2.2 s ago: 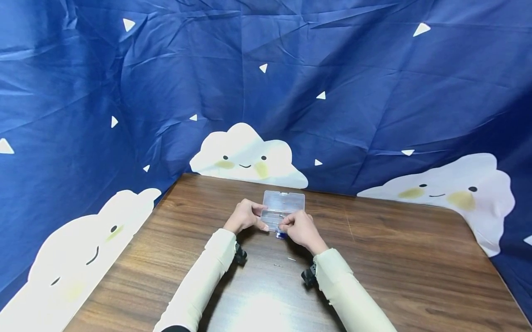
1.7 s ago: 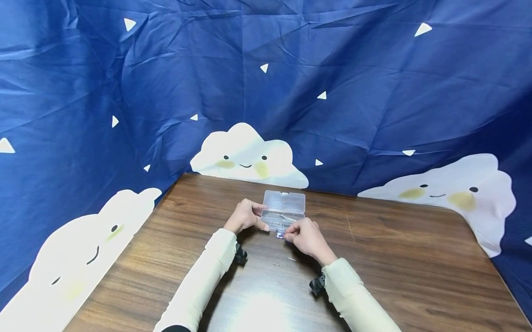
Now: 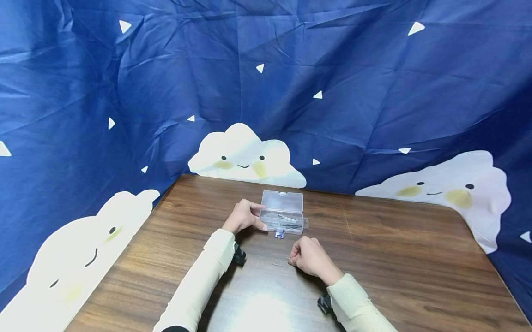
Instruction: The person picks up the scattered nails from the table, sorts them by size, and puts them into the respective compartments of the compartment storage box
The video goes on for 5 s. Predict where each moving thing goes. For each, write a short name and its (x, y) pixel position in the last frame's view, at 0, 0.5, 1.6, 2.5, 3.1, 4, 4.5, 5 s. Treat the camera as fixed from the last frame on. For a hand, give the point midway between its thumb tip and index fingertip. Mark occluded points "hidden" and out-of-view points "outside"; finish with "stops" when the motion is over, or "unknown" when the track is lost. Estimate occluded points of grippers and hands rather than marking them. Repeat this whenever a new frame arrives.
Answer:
small silver nail: (289, 260) (288, 260) (284, 241) (276, 230) (275, 224) hidden hidden hidden
right hand: (297, 261) (301, 263) (290, 236) (282, 226) (280, 221) stops

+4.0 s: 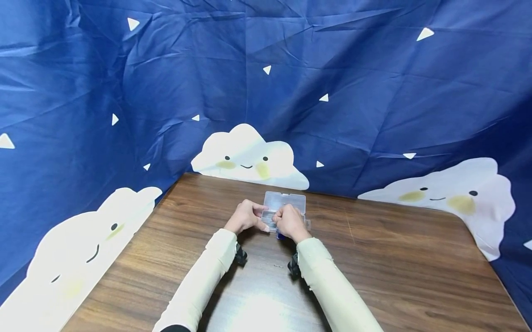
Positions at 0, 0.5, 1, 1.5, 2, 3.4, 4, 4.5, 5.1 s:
small silver nail: (278, 267) (278, 267) (278, 267) (278, 267) (278, 267) (278, 267) (277, 268) (279, 260) (281, 242)
right hand: (280, 220) (281, 221) (282, 222) (283, 231) (285, 246) (290, 269) (293, 271) (289, 259) (286, 236)

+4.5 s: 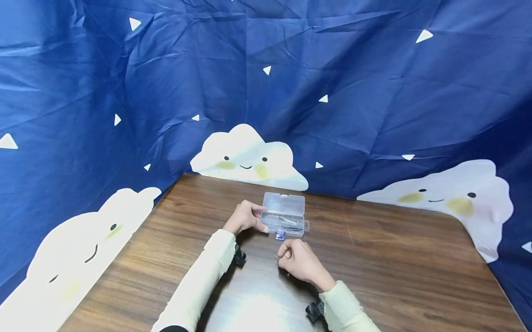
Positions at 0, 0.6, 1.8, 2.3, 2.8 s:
small silver nail: (278, 260) (279, 242) hidden hidden hidden
right hand: (287, 260) (285, 236) (279, 220) (279, 219) unknown

